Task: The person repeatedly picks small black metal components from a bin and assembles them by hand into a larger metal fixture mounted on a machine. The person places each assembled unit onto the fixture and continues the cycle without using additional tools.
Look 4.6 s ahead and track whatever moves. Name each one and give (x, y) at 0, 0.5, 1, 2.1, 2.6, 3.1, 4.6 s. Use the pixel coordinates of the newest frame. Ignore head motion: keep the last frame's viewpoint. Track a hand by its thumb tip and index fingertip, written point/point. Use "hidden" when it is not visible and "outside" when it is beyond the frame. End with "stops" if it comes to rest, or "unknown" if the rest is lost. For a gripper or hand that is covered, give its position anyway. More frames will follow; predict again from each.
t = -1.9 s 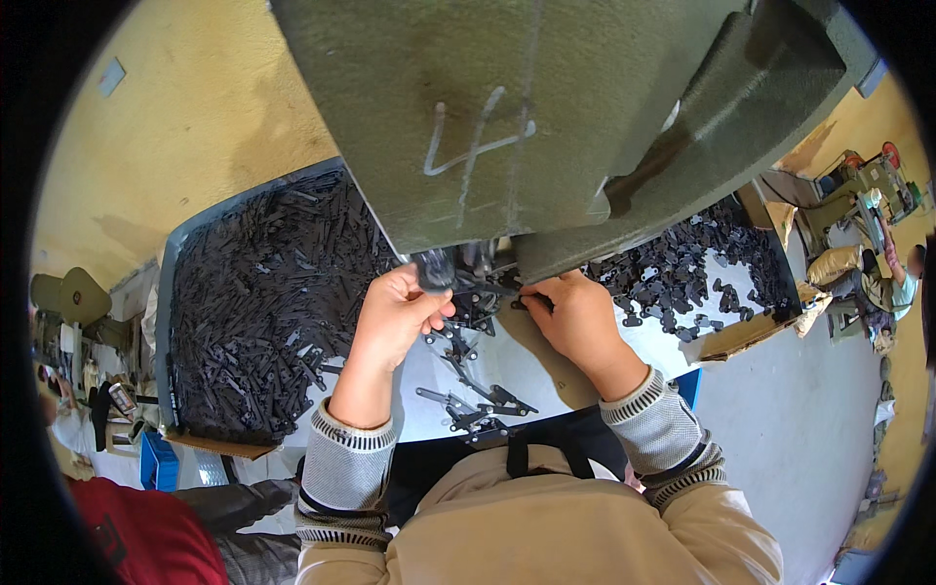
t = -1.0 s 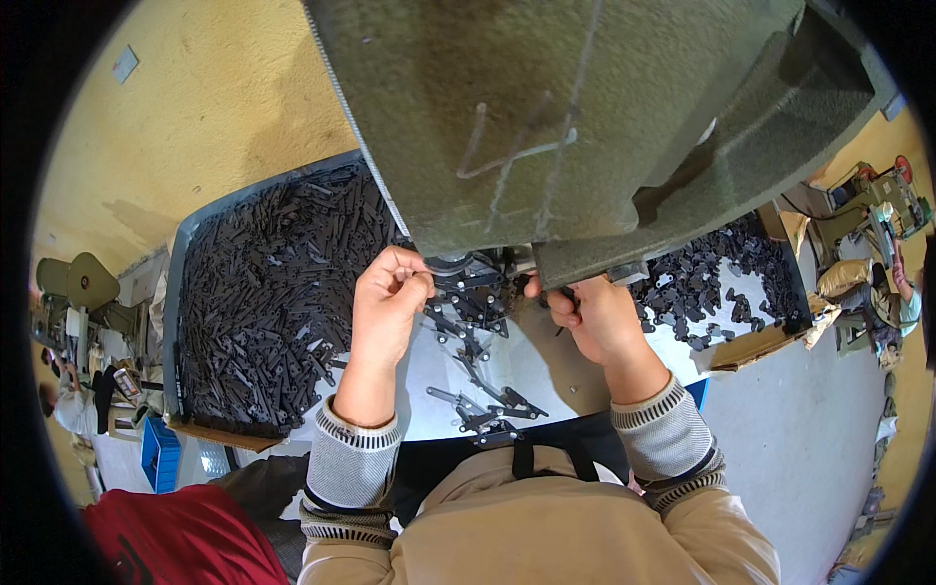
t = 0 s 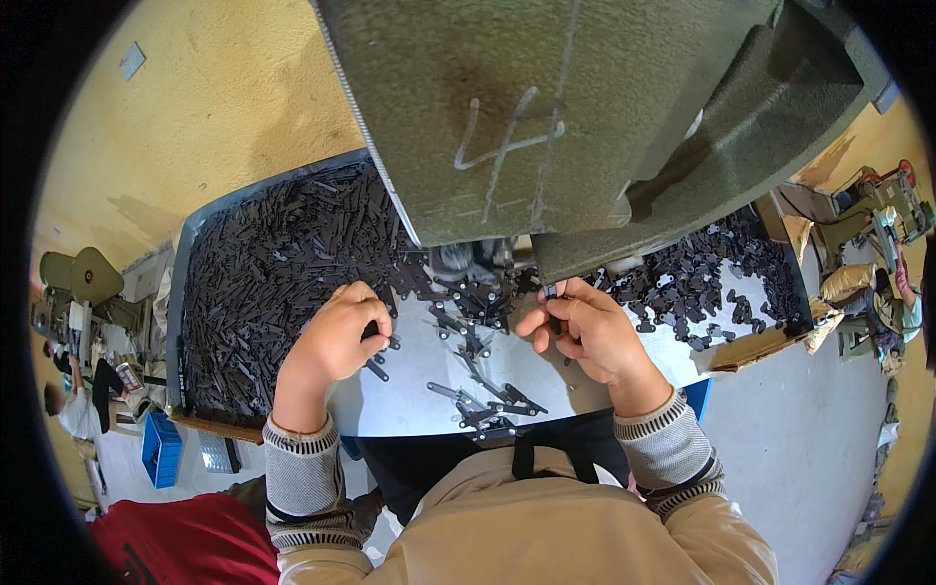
long black metal strip: hidden (455, 295) (451, 282) (469, 284) (474, 285) (483, 286) (444, 281)
short black metal link: (550, 291) (546, 303) (559, 310) (528, 288) (503, 285) (509, 288) (454, 297)
left hand: (381, 343)/(383, 330) (448, 301)/(453, 287) (452, 269)/(455, 283) (484, 292)/(478, 286) (466, 287)/(467, 287) (466, 287)/(464, 287) (432, 279)/(430, 271)
right hand: (550, 301)/(545, 298) (548, 312)/(528, 310) (560, 278)/(542, 298) (539, 291)/(538, 291) (517, 282)/(517, 280) (559, 300)/(563, 286) (555, 279)/(544, 269)

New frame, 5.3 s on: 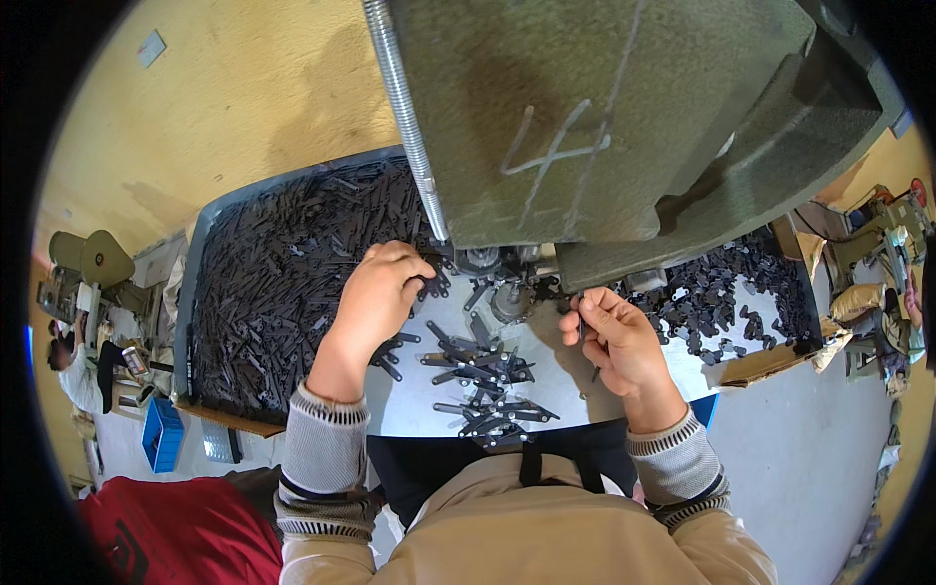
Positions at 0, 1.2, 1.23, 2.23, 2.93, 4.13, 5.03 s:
long black metal strip: hidden hidden hidden (488, 274) (495, 283) (470, 275) (437, 266)
short black metal link: (581, 325) hidden hidden (563, 308) (523, 282) (476, 296) (473, 298)
left hand: (415, 282)/(424, 270) (458, 276)/(450, 264) (462, 277)/(453, 266) (480, 272)/(482, 271) (485, 288)/(485, 286) (446, 263)/(447, 257) (425, 274)/(427, 257)
right hand: (589, 298)/(577, 306) (572, 306)/(575, 304) (566, 314)/(569, 312) (575, 319)/(570, 316) (532, 289)/(534, 287) (548, 293)/(552, 283) (591, 303)/(573, 295)

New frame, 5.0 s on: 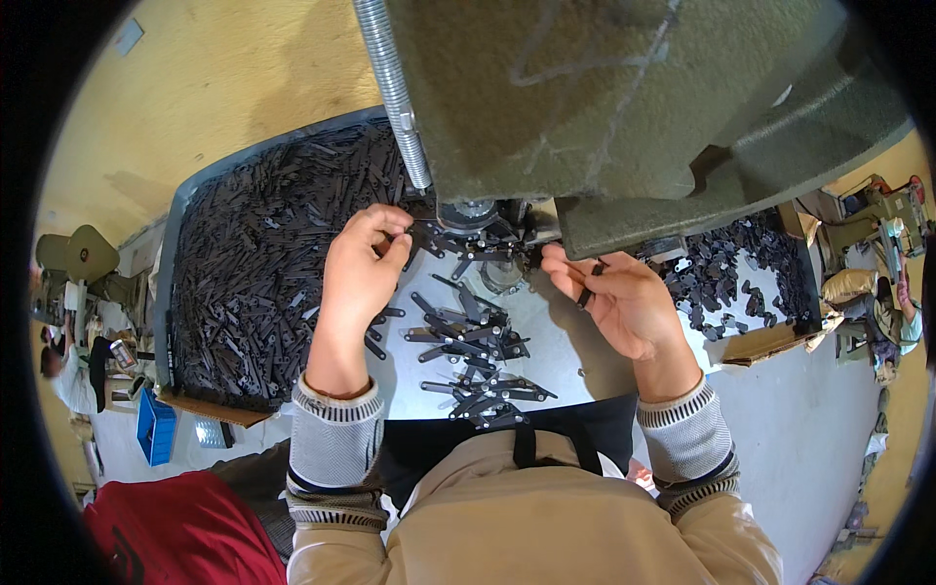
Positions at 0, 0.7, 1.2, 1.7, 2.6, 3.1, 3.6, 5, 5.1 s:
long black metal strip: hidden hidden (488, 252) (485, 259) (432, 249) (427, 248) (429, 248) hidden hidden
short black metal link: (586, 292) (564, 276) (526, 256) (520, 268) (463, 257) (459, 249) (459, 249) hidden hidden
left hand: (408, 243)/(410, 224) (408, 269)/(403, 263) (482, 248)/(482, 252) (470, 259)/(468, 259) (407, 239)/(411, 231) (400, 235)/(405, 226) (405, 235)/(409, 227) (360, 240)/(361, 230) (356, 249)/(357, 242)
right hand: (590, 273)/(570, 264) (577, 286)/(561, 264) (540, 265)/(537, 273) (551, 265)/(554, 267) (551, 245)/(558, 231) (552, 224)/(545, 203) (568, 232)/(566, 212) (570, 279)/(582, 275) (579, 275)/(586, 271)

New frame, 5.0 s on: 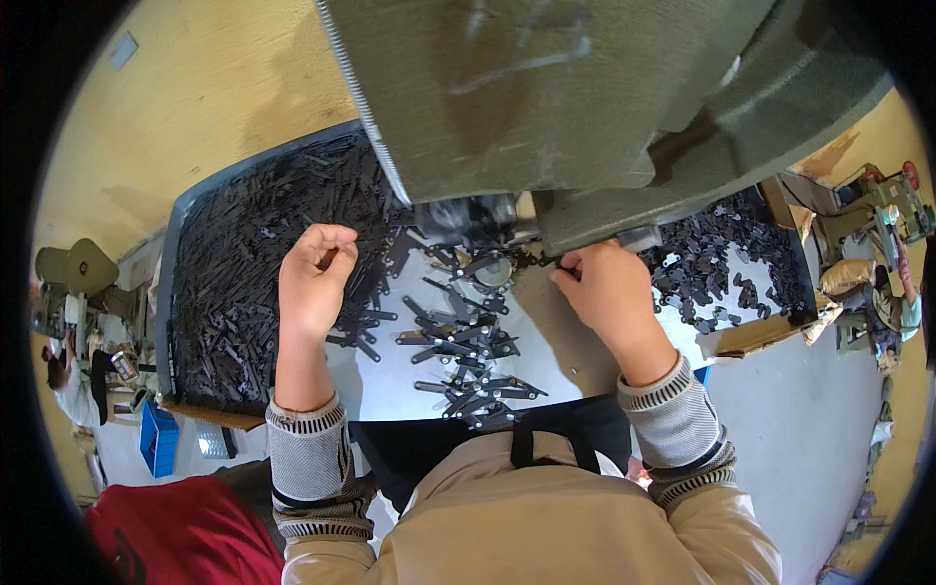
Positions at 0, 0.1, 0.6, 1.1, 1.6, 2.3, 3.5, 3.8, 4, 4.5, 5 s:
long black metal strip: hidden hidden hidden hidden (473, 289) (480, 256) (472, 265) (434, 252) (426, 257) (439, 257) (437, 261)
short black metal link: hidden hidden hidden (550, 263) (495, 288) (511, 254) (493, 263) (468, 258) (465, 260) (474, 261) hidden
left hand: (352, 247)/(354, 238) (349, 256)/(350, 249) (401, 269)/(392, 265) (395, 265)/(386, 261) (455, 310)/(455, 297) (458, 261)/(465, 259) (457, 259)/(458, 264) (412, 239)/(415, 238) (404, 241)/(405, 236) (424, 251)/(427, 248) (422, 251)/(421, 241)
right hand: (559, 279)/(570, 274) (568, 274)/(575, 270) (577, 265)/(582, 278) (562, 264)/(555, 262) (519, 309)/(521, 298) (532, 261)/(524, 268) (555, 265)/(562, 257) (518, 264)/(514, 251) (512, 262)/(511, 251) (542, 269)/(542, 251) (571, 302)/(572, 293)

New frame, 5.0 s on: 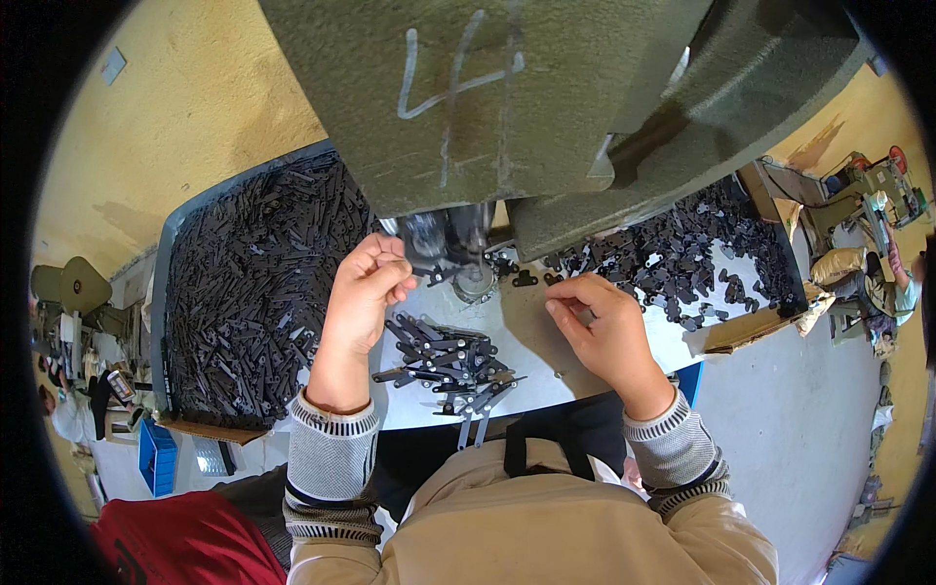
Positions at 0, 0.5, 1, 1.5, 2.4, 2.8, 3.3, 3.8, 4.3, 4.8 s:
pile of riveted black linkages: (450, 366) (479, 376) (505, 392) hidden hidden hidden hidden hidden hidden hidden
handful of black metal links: hidden hidden hidden hidden hidden (627, 208) (593, 277) (589, 286) (575, 302) (564, 261)
left hand: (406, 263)/(405, 253) (453, 361)/(449, 329) (484, 399)/(481, 356) (496, 468)/(495, 423) (468, 416)/(466, 392) (445, 392)/(439, 372) (588, 318)/(575, 297) (592, 330)/(586, 313) (577, 331)/(561, 319) (443, 276)/(430, 264)
right hand: (554, 306)/(555, 297) (590, 315)/(591, 294) (565, 325)/(553, 291) (604, 272)/(593, 229) (559, 219)/(576, 213) (624, 162)/(618, 161) (575, 228)/(570, 228) (593, 251)/(588, 232) (579, 248)/(570, 245) (537, 263)/(539, 249)

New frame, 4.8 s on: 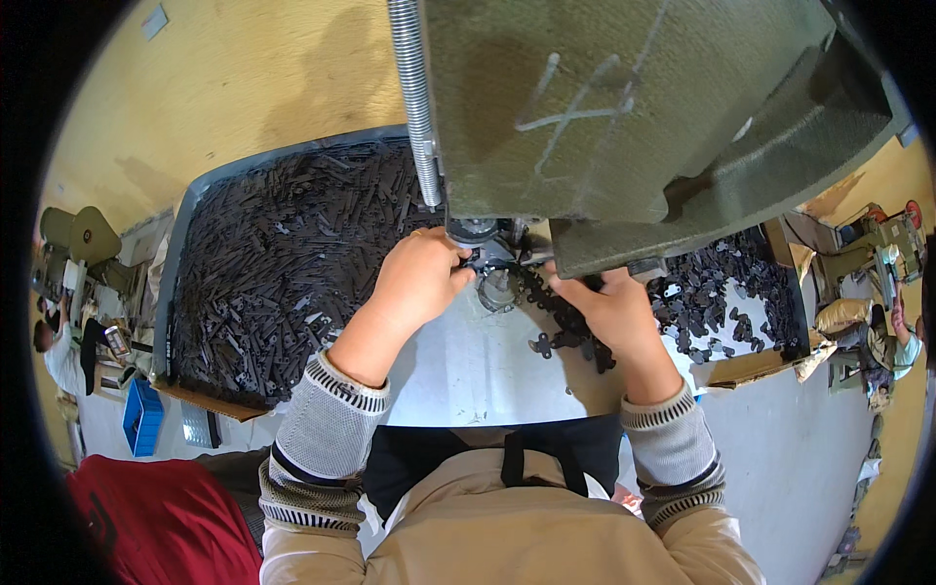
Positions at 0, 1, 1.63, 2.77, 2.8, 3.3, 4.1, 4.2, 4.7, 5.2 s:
long black metal strip: hidden hidden hidden (453, 262) (458, 263) (494, 271) (487, 280) (486, 279) (437, 261) (450, 272)
handful of black metal links: (588, 282) (611, 353) (585, 330) (601, 292) (600, 293) (576, 295) (559, 357) (556, 357) (549, 282) (556, 299)
black riveted metal linkage: (486, 259) (469, 411) hidden hidden hidden hidden hidden hidden hidden hidden
left hand: (468, 282)/(456, 268) (427, 412)/(429, 394) (399, 306)/(392, 266) (437, 270)/(433, 257) (439, 266)/(434, 254) (491, 276)/(488, 280) (469, 276)/(469, 279) (469, 276)/(469, 278) (413, 243)/(418, 238) (437, 254)/(434, 243)
right hand: (562, 281)/(565, 268) (577, 360)/(584, 354) (587, 318)/(553, 290) (574, 270)/(566, 288) (572, 270)/(565, 289) (540, 283)/(539, 288) (543, 355)/(552, 348) (542, 352)/(552, 347) (527, 283)/(531, 277) (547, 279)/(528, 279)

